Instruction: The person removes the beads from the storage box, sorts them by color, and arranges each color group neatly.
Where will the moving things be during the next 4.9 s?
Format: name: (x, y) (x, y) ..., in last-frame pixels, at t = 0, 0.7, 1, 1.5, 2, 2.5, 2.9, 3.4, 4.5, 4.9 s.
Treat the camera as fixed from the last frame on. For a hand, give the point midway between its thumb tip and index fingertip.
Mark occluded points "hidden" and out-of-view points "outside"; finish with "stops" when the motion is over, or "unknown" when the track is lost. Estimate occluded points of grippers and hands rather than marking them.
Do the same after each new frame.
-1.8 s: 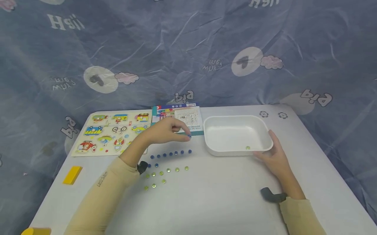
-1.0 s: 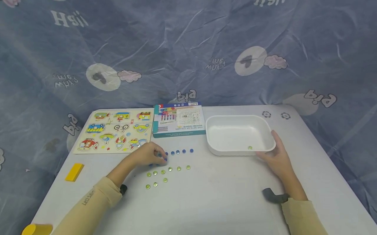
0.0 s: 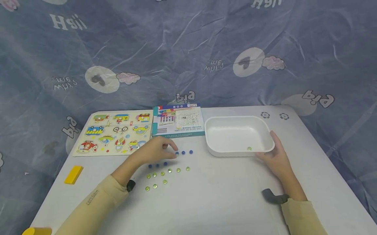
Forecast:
yellow-green glass bead: (249, 148) (249, 148) (249, 148) (249, 148) (250, 149) (253, 144) (255, 130) (226, 131) (172, 180) (173, 180)
left hand: (182, 155) (241, 140) (247, 146) (250, 147) (254, 149) (258, 146) (261, 132) (230, 134) (177, 183) (178, 181)

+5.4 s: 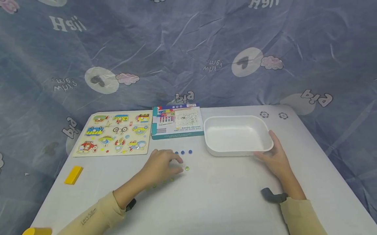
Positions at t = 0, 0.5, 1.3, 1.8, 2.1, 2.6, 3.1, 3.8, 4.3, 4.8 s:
yellow-green glass bead: hidden hidden hidden hidden hidden (256, 145) (246, 129) (188, 149) (180, 177) (182, 178)
left hand: (188, 167) (232, 144) (251, 148) (255, 150) (259, 153) (262, 146) (252, 131) (193, 151) (185, 180) (186, 180)

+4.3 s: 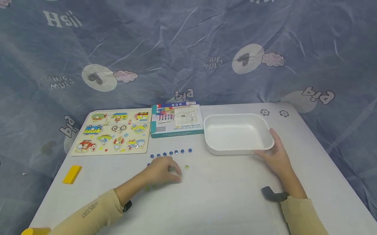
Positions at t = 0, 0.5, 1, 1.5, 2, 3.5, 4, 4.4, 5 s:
yellow-green glass bead: (251, 147) (251, 147) (251, 147) (251, 147) (251, 147) (258, 145) (254, 128) (224, 135) (189, 172)
left hand: (185, 179) (186, 180) (189, 178) (226, 145) (241, 145) (263, 146) (259, 130) (229, 136) (194, 174)

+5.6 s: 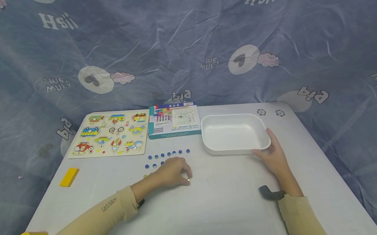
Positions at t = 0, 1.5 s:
left hand: (195, 182) (224, 143)

